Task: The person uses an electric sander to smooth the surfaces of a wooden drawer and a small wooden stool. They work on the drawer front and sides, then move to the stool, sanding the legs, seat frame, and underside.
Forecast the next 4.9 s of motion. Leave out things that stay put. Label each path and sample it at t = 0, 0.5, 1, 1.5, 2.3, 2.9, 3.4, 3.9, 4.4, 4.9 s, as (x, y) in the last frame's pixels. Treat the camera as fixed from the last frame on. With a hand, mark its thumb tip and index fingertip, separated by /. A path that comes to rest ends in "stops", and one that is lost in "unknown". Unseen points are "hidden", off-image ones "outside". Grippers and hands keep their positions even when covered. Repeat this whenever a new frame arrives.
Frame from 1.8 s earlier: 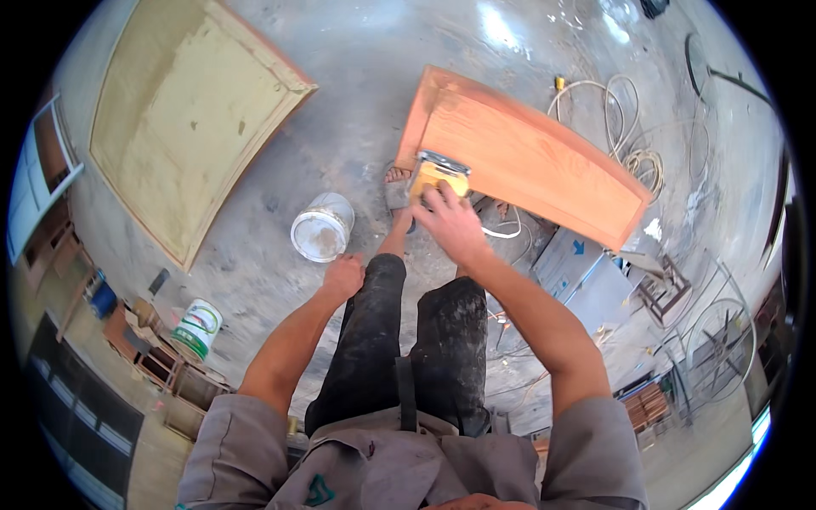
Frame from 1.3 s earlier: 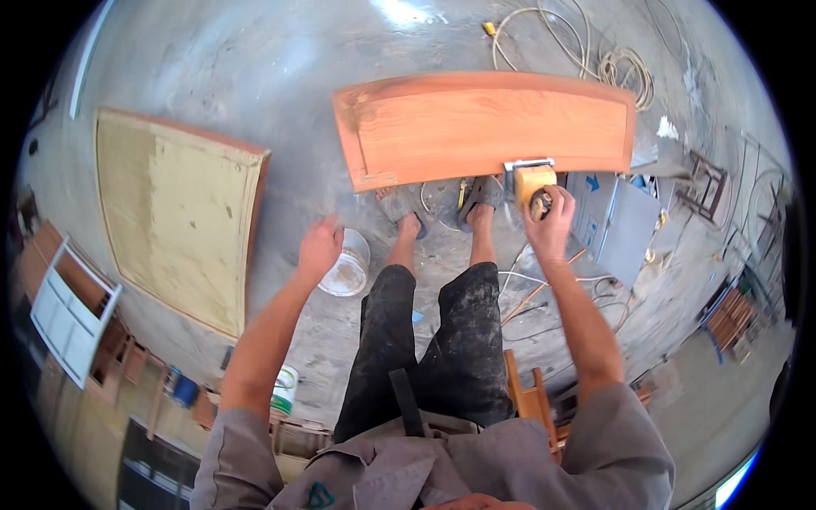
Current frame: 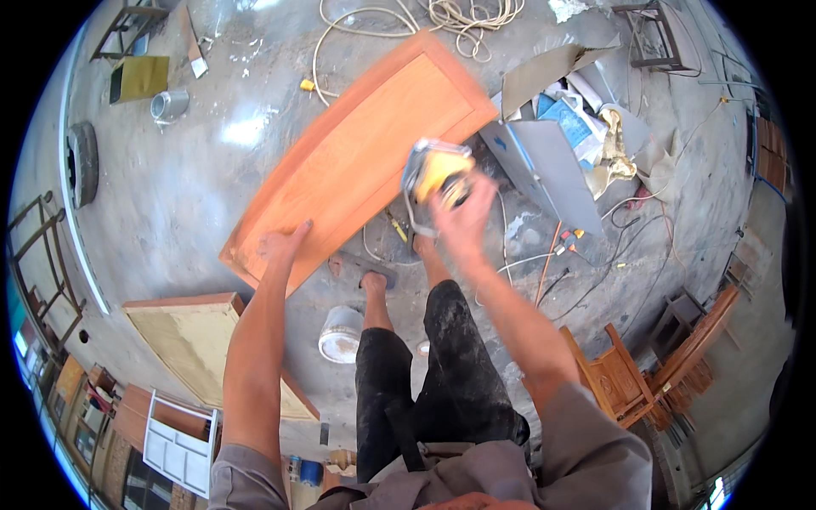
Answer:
yellow electric palm sander: (440, 175) (477, 127) (347, 250) (477, 116) (485, 122) (471, 54) (382, 55) (434, 34) (268, 177) (280, 170)
left hand: (309, 226)/(260, 238) (306, 223)/(273, 241) (300, 202)/(289, 225) (308, 217)/(284, 238) (311, 221)/(278, 242) (317, 220)/(291, 238) (317, 215)/(292, 235) (327, 201)/(284, 226) (328, 247)/(307, 229) (333, 286)/(321, 265)
right hand: (436, 193)/(466, 174) (474, 137)/(498, 114) (341, 282)/(334, 266) (483, 124)/(491, 93) (493, 118)/(506, 90) (467, 30)/(490, 21) (357, 42)/(358, 29) (407, 17)/outside (244, 176)/(246, 149) (257, 165)/(257, 129)

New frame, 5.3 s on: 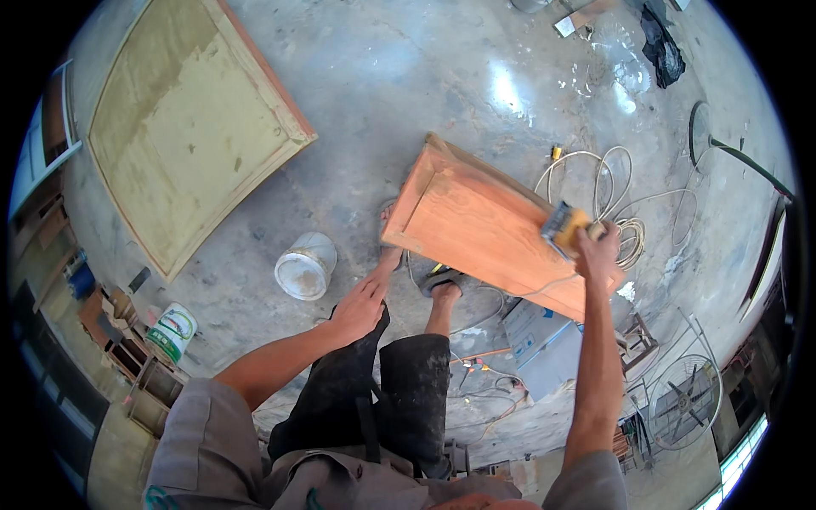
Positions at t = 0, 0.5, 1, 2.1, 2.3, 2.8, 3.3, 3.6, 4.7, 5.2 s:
yellow electric palm sander: (569, 231) (428, 130) (408, 180) (411, 244) (423, 195) (410, 250) (453, 201) (431, 190) (480, 197) (599, 263)
left hand: (382, 308)/(384, 287) (373, 313)/(369, 293) (362, 321)/(359, 310) (363, 321)/(361, 310) (363, 318)/(359, 308) (364, 320)/(363, 309) (367, 313)/(364, 301) (375, 309)/(373, 297) (392, 263)/(388, 266) (431, 228)/(433, 238)
right hand: (581, 229)/(604, 219) (402, 142)/(387, 111) (387, 199)/(375, 175) (401, 276)/(395, 256) (419, 217)/(418, 194) (401, 277)/(391, 260) (455, 229)/(450, 203) (439, 226)/(427, 196) (466, 223)/(482, 196) (599, 268)/(621, 268)

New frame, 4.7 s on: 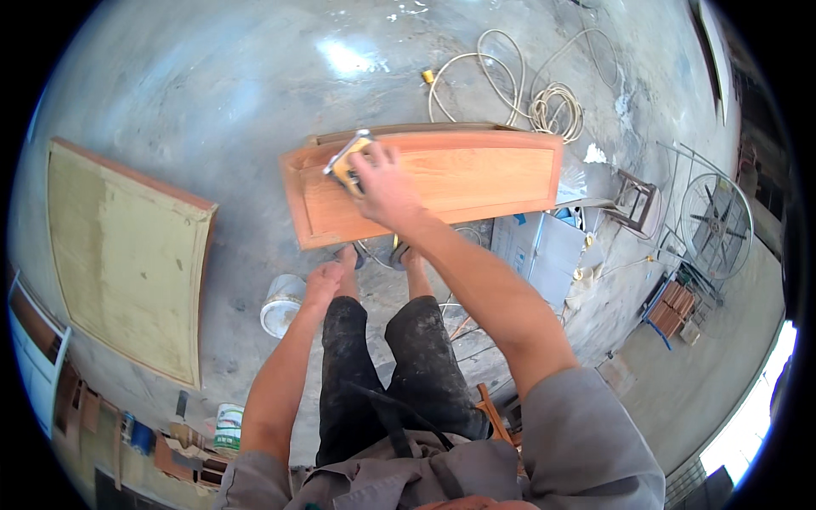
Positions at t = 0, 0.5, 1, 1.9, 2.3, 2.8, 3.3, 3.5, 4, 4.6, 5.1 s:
yellow electric palm sander: (353, 163) (528, 145) (537, 251) (514, 341) (539, 337) (524, 352) (514, 365) (511, 367) (493, 324) (258, 56) outside
small narrow wooden table: (427, 182) (422, 182) (423, 144) (457, 180) (369, 186) (251, 160) (192, 73) (190, 59) (170, 57) (158, 77) (161, 86)
left hand: (338, 264)/(341, 267) (350, 214)/(365, 220) (315, 158)/(315, 160) (437, 196)/(438, 188) (238, 203)/(260, 189) (90, 166)/(136, 129) (71, 119)/(114, 83) (72, 107)/(112, 74) (99, 94)/(118, 111) (140, 119)/(122, 143) (145, 130)/(121, 153)
right hand: (359, 193)/(352, 161) (531, 149)/(554, 136) (537, 263)/(553, 249) (514, 349)/(529, 338) (538, 344)/(557, 331) (525, 361)/(548, 344) (517, 377)/(541, 358) (511, 380)/(537, 359) (499, 337)/(539, 291) (282, 67)/outside outside

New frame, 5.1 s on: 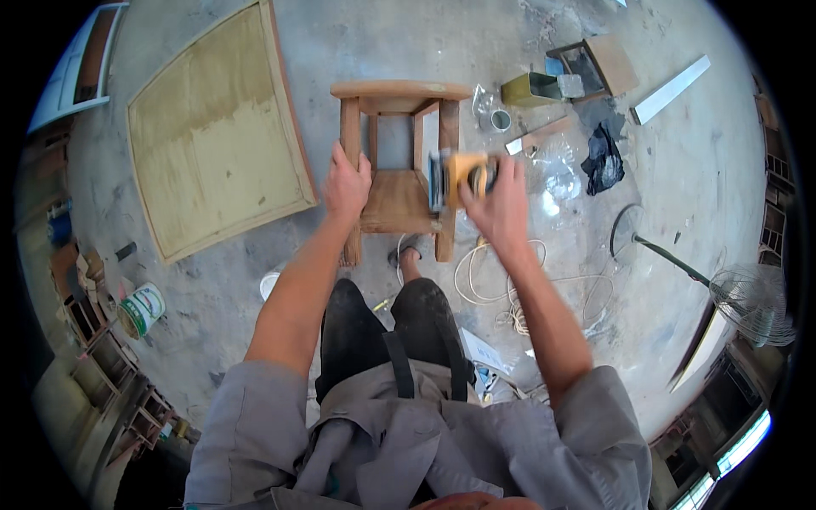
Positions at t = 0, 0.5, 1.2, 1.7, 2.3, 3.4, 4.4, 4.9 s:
yellow electric palm sander: (462, 180) (463, 141) (465, 170) (455, 153) (456, 223) (465, 221) (416, 231) (402, 220)
small narrow wooden table: (398, 166) (392, 166) (387, 163) (417, 162) (418, 155) (412, 162) stops
left hand: (362, 159)/(336, 145) (354, 156)/(328, 141) (354, 155)/(327, 141) (380, 162)/(354, 146) (395, 163)/(367, 143) (390, 156)/(363, 141) (376, 151)/(363, 146) (376, 149)/(363, 143)
right hand: (467, 186)/(493, 162) (477, 134)/(504, 118) (471, 181)/(502, 152) (461, 163)/(484, 127) (454, 227)/(476, 184) (465, 243)/(466, 206) (413, 242)/(438, 202) (397, 208)/(421, 180)

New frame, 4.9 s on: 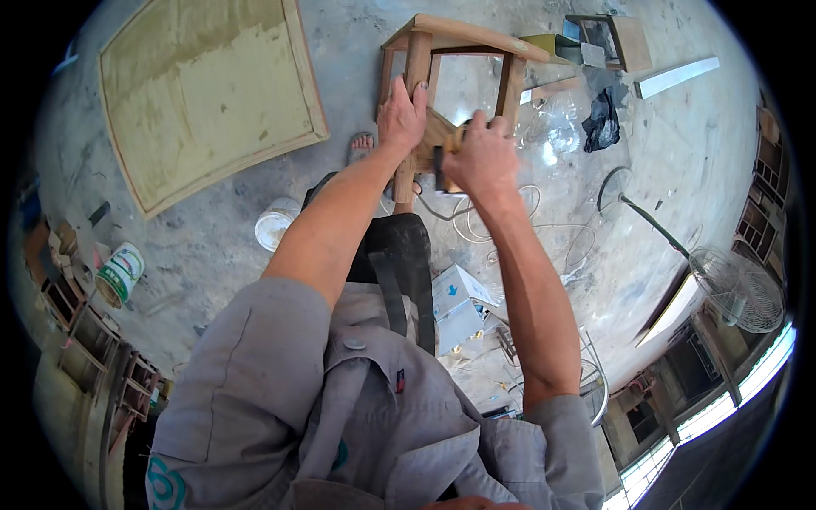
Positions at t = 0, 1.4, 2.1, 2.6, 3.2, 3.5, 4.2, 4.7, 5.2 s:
yellow electric palm sander: (456, 163) (441, 182) (491, 207) (493, 197) (498, 193) (479, 191) (462, 189) (489, 184) (440, 171)
left hand: (423, 86)/(401, 78) (409, 72)/(391, 73) (424, 74)/(402, 72) stops
right hand: (453, 151)/(479, 126) (420, 203)/(447, 177) (490, 221)/(506, 186) (494, 215)/(496, 180) (508, 215)/(500, 185) (484, 211)/(474, 188) (451, 220)/(436, 202) (494, 186)/(490, 155) (450, 167)/(441, 136)

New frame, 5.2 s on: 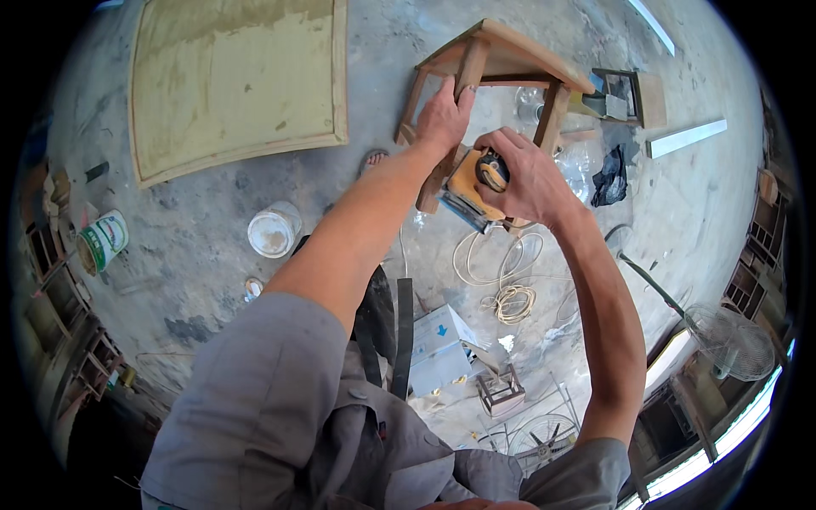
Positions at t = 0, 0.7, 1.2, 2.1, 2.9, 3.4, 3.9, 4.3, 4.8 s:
yellow electric palm sander: (478, 185) (522, 195) (476, 198) (449, 221) (440, 229) (456, 203) (489, 84) (455, 169) (474, 97)
left hand: (474, 87)/(456, 85) (471, 88)/(450, 78) (464, 81)/(449, 79) (459, 79)/(447, 81) (457, 76)/(452, 84) (378, 181)/(379, 161) (412, 232)/(419, 197) (409, 237)/(412, 222) (415, 233)/(419, 199)
right hand: (488, 182)/(486, 147) (515, 201)/(544, 185) (462, 214)/(487, 202) (459, 226)/(488, 213) (446, 233)/(481, 219) (455, 217)/(495, 193) (509, 78)/(535, 83) (468, 163)/(501, 149) (475, 100)/(520, 88)

